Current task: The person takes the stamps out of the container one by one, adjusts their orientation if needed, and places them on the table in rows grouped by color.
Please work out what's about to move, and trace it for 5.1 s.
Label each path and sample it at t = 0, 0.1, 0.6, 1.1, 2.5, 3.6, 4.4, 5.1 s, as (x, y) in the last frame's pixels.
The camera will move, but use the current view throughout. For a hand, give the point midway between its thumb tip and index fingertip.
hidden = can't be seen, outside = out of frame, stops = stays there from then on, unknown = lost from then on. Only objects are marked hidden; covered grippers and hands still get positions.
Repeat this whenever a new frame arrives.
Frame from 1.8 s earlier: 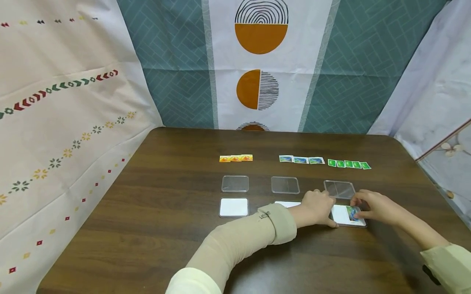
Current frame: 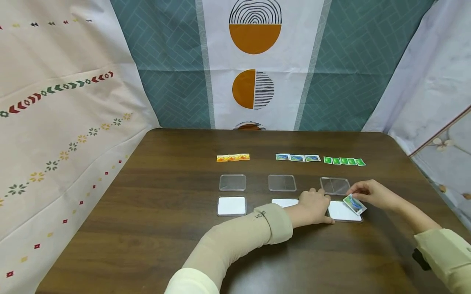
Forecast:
blue-green landscape stamp: (355, 205) (354, 205) (354, 204) (350, 199) (295, 165) (269, 159) stops
left hand: (329, 214) (327, 216) (321, 215) (313, 210) (234, 194) (207, 199) (210, 201) (211, 202)
right hand: (349, 196) (348, 196) (351, 197) (346, 192) (289, 162) (262, 155) (260, 154) (262, 158)

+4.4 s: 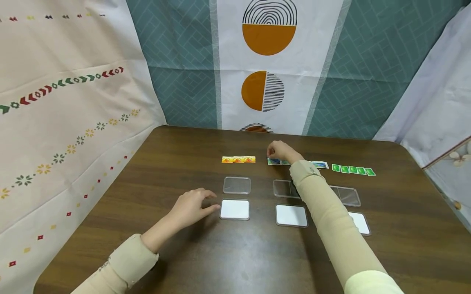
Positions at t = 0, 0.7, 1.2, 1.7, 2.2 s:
left hand: (215, 203) (216, 204) (216, 202) (216, 195) (225, 188)
right hand: (267, 157) (269, 162) (271, 162) (280, 161) (303, 161)

